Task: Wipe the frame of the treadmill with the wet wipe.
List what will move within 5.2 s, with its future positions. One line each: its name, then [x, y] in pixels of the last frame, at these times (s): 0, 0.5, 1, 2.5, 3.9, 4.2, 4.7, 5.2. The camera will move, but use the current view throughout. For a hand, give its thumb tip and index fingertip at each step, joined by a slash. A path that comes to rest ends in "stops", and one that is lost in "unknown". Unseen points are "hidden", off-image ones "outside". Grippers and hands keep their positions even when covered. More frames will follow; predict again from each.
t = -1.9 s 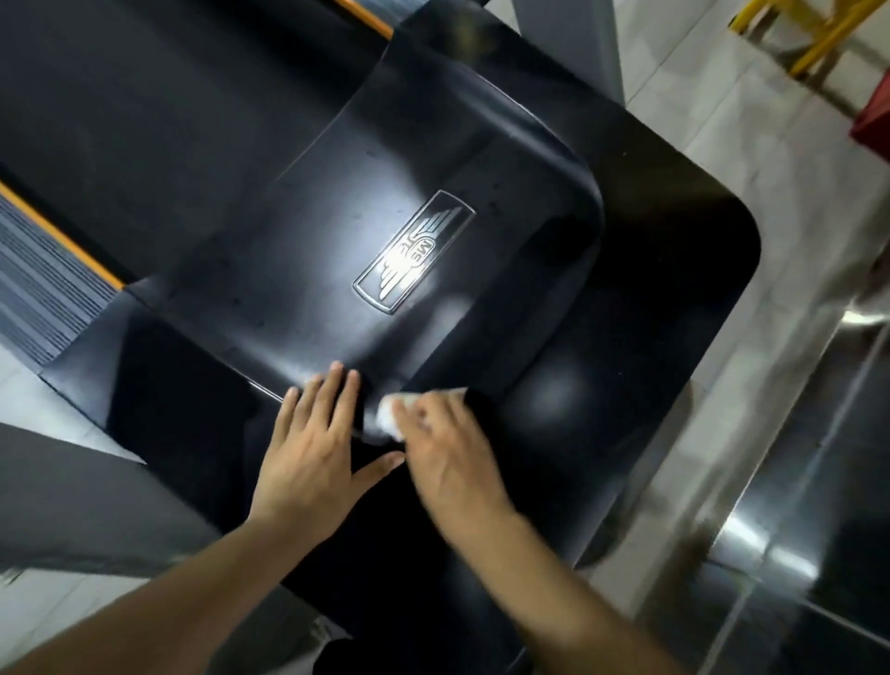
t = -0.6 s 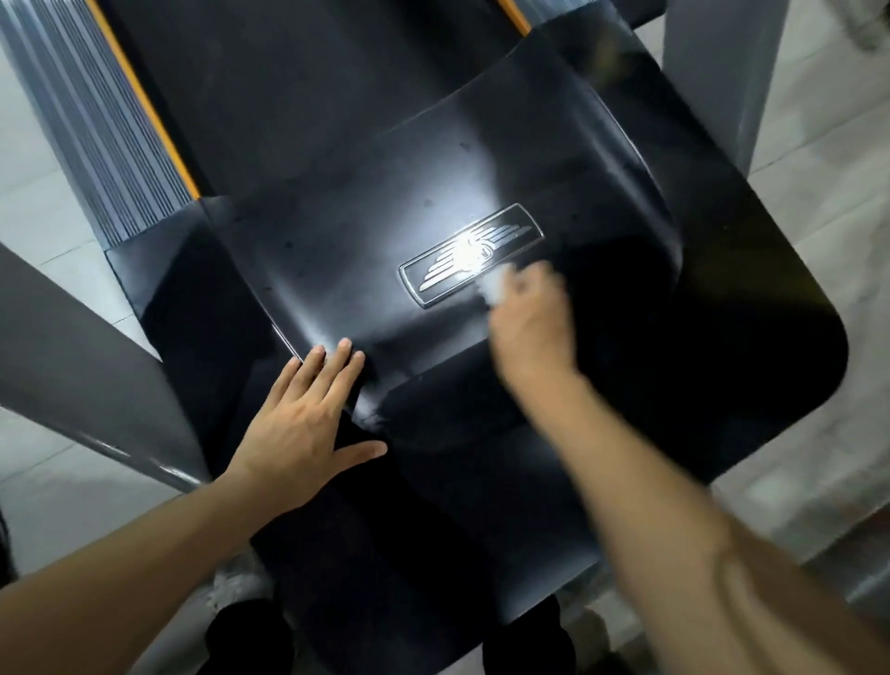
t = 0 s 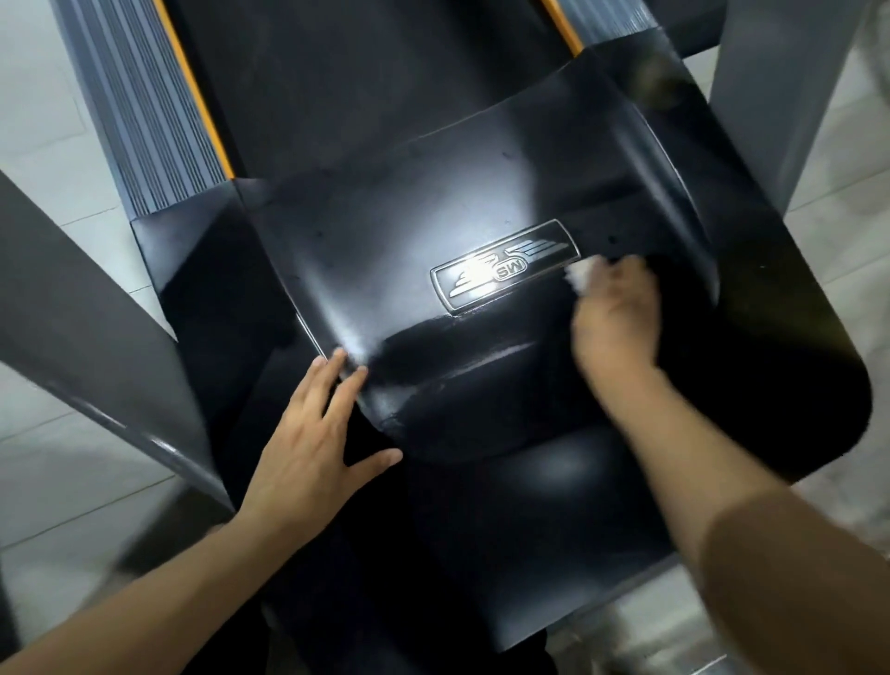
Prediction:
white wet wipe: [583, 273] [468, 291] [385, 254] [251, 196] [416, 144] [557, 95] [566, 141] [578, 168]
left hand: [402, 455]/[364, 369] [351, 424]/[316, 352] [361, 408]/[319, 339] [352, 387]/[367, 322] [484, 250]/[448, 221] [487, 252]/[450, 217] [489, 250]/[451, 214] [455, 382]/[434, 329]
right hand: [601, 294]/[603, 283] [486, 309]/[484, 289] [396, 265]/[392, 258] [258, 206]/[250, 199] [432, 153]/[411, 151] [563, 94]/[552, 108] [582, 152]/[563, 146] [593, 171]/[576, 183]

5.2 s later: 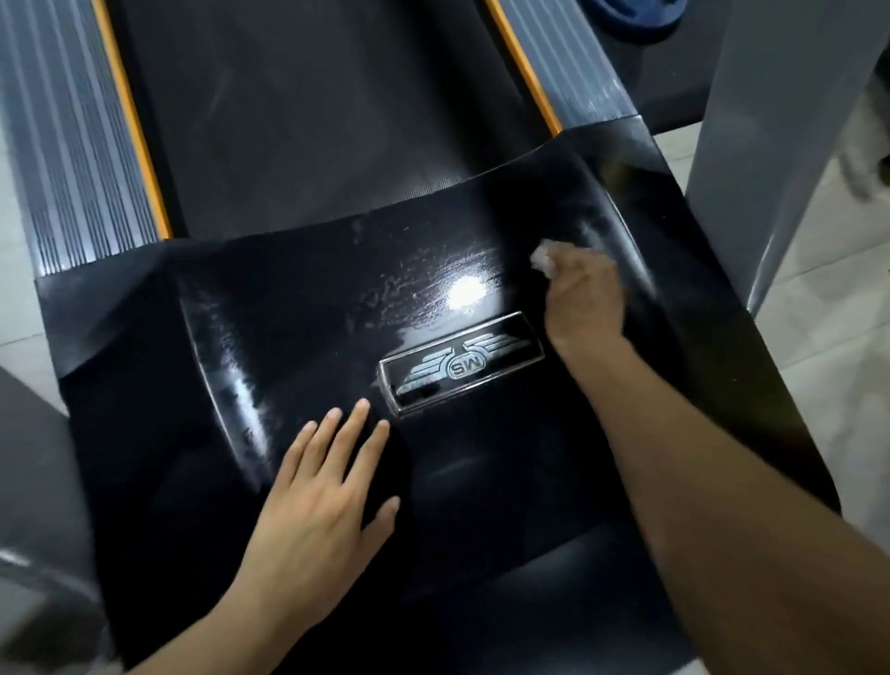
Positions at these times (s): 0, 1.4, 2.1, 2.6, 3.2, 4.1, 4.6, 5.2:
white wet wipe: [545, 259] [289, 513] [72, 297] [49, 327] [130, 387] [156, 592] outside [359, 641]
left hand: [389, 502]/[374, 430] [263, 553]/[235, 472] [180, 642]/[178, 533] [170, 649]/[171, 532] [142, 662]/[153, 555] outside/[41, 584] outside/[123, 593] outside/[228, 598]
right hand: [560, 265]/[543, 272] [310, 532]/[287, 500] [90, 317]/[82, 306] [49, 359]/[19, 345] [132, 436]/[128, 369] [140, 671]/[123, 609] outside outside/[388, 637]

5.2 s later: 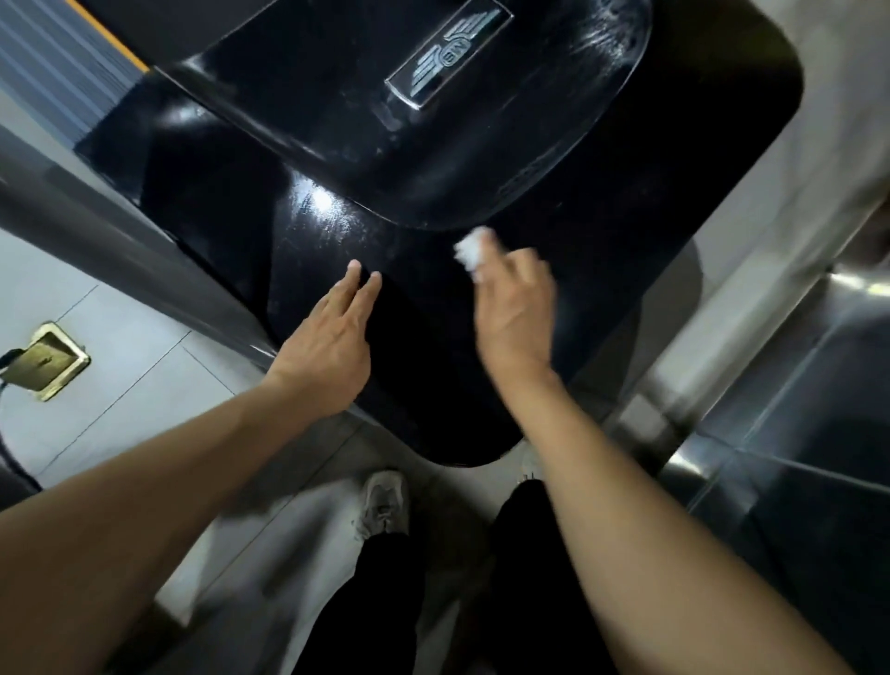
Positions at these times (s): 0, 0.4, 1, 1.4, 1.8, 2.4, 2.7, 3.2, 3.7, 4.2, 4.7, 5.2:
white wet wipe: [471, 250] [398, 276] [519, 363] [384, 436] [563, 378] [509, 284] [594, 192] [627, 126] [609, 245] [640, 159] [701, 33] [751, 119]
left hand: [349, 336]/[367, 266] [354, 353]/[370, 273] [348, 357]/[376, 274] [376, 352]/[391, 279] [437, 392]/[475, 326] [458, 337]/[472, 288] [462, 310]/[478, 261] [532, 258]/[536, 222] [582, 215]/[609, 164] [630, 148]/[605, 82] [626, 148]/[603, 87] [638, 153]/[639, 91]
right hand: [486, 273]/[490, 235] [408, 280]/[397, 272] [513, 370]/[513, 352] [398, 466]/[386, 452] [563, 387]/[565, 372] [510, 298]/[508, 277] [595, 192]/[593, 178] [633, 132]/[630, 121] [612, 264]/[606, 244] [641, 175]/[635, 159] [695, 43]/[683, 38] [745, 147]/[759, 109]

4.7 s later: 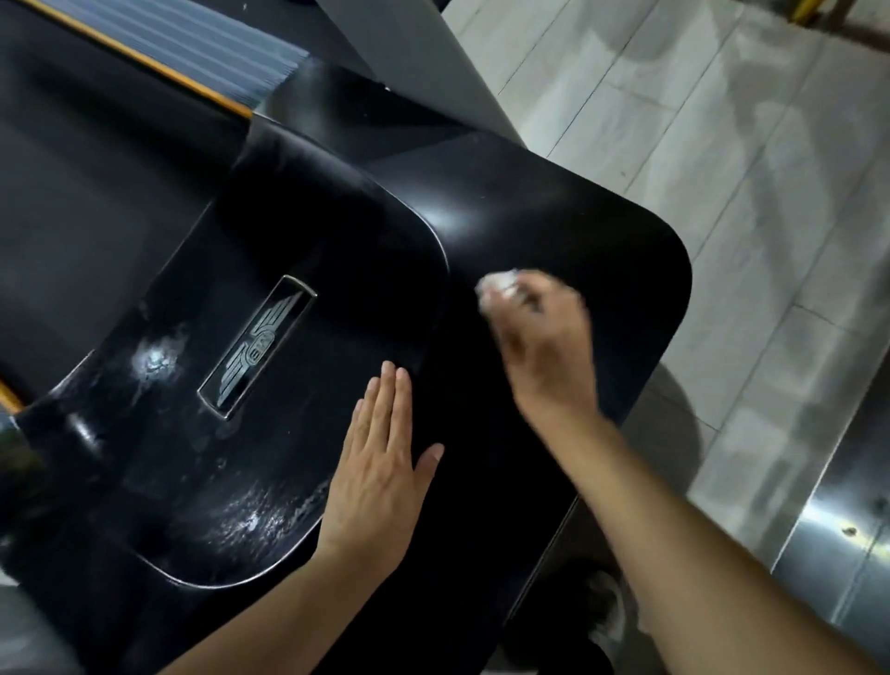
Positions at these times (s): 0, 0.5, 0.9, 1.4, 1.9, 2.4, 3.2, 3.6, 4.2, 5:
white wet wipe: [501, 288] [617, 341] [623, 409] [564, 314] [541, 245] [502, 197] [428, 142] [402, 119] [311, 137] [244, 139]
left hand: [436, 439]/[397, 374] [450, 445]/[437, 374] [510, 394]/[523, 328] [509, 377]/[514, 312] [509, 377]/[511, 315] [507, 375]/[512, 311] [456, 249]/[429, 206] [407, 231]/[357, 214] [335, 207]/[297, 198] [334, 210]/[295, 197]
right hand: [493, 304]/[485, 294] [620, 373]/[623, 328] [605, 426]/[632, 390] [562, 353]/[559, 302] [560, 267]/[531, 242] [518, 210]/[487, 198] [444, 147]/[414, 145] [418, 121]/[391, 118] [329, 133]/[313, 149] [264, 130]/[255, 148]

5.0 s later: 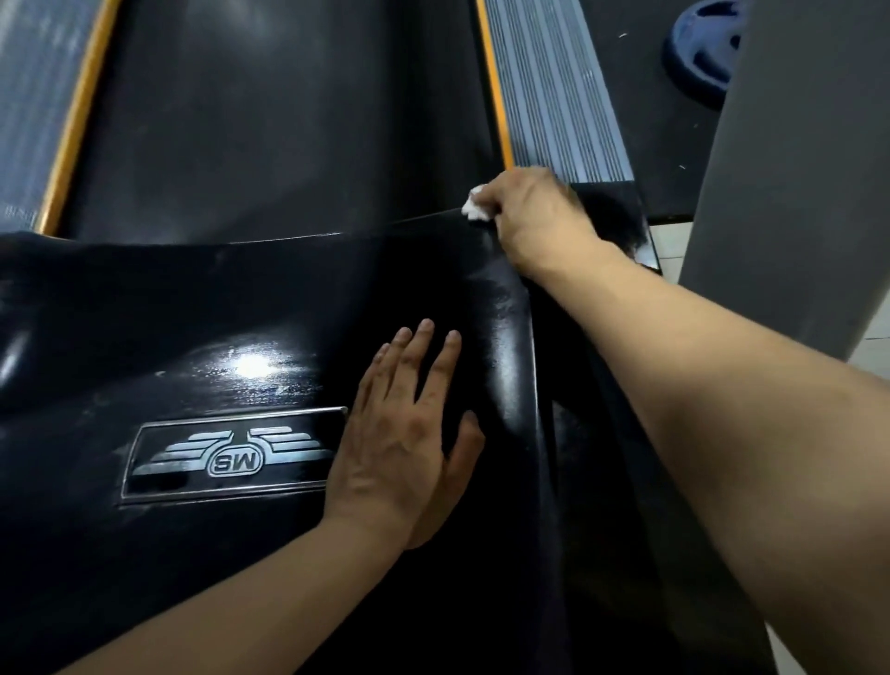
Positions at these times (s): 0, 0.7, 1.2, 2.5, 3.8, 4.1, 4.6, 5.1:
white wet wipe: [477, 205] [681, 432] [665, 513] hidden hidden hidden hidden hidden
left hand: [468, 409]/[450, 334] [514, 498]/[516, 412] [566, 649]/[592, 559] unknown
right hand: [505, 217]/[478, 220] [698, 456]/[675, 416] [678, 581]/[668, 509] unknown

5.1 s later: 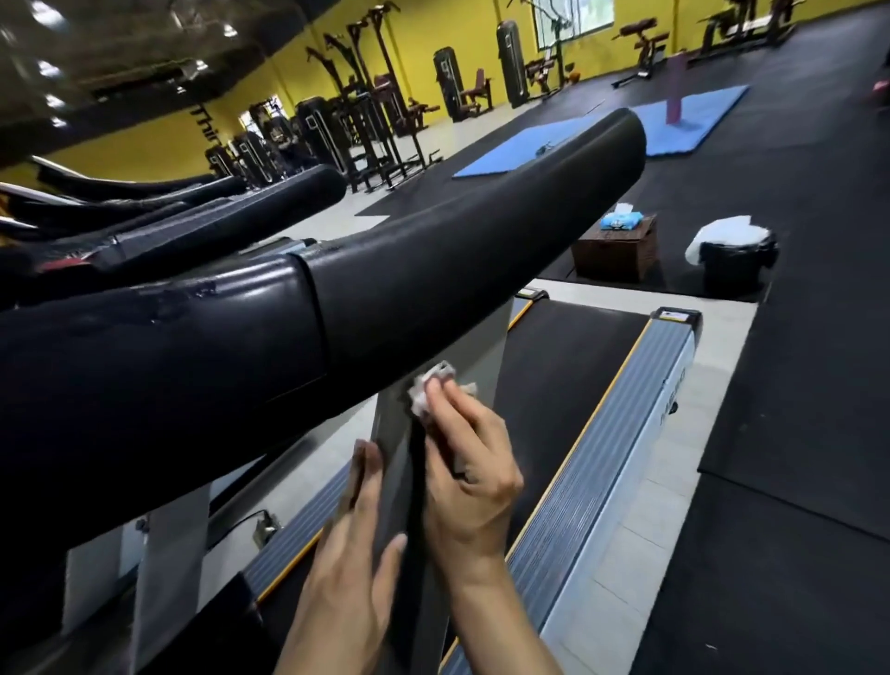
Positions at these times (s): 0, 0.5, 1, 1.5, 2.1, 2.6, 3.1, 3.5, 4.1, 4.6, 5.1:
white wet wipe: [435, 390] [409, 397] [393, 406] [467, 377] [392, 595] [421, 609] [318, 671] [327, 600] [359, 615] [387, 669] outside
left hand: [404, 536]/[373, 448] [397, 543]/[370, 454] [376, 638]/[344, 545] [389, 627]/[339, 546] [381, 635]/[338, 550] [384, 627]/[338, 553] outside outside outside outside outside
right hand: [434, 426]/[438, 387] [417, 426]/[413, 392] [401, 424]/[392, 416] [476, 414]/[468, 373] [399, 624]/[385, 600] [429, 619]/[412, 612] outside [348, 640]/[345, 625] [387, 629]/[372, 608] outside/[388, 667] outside

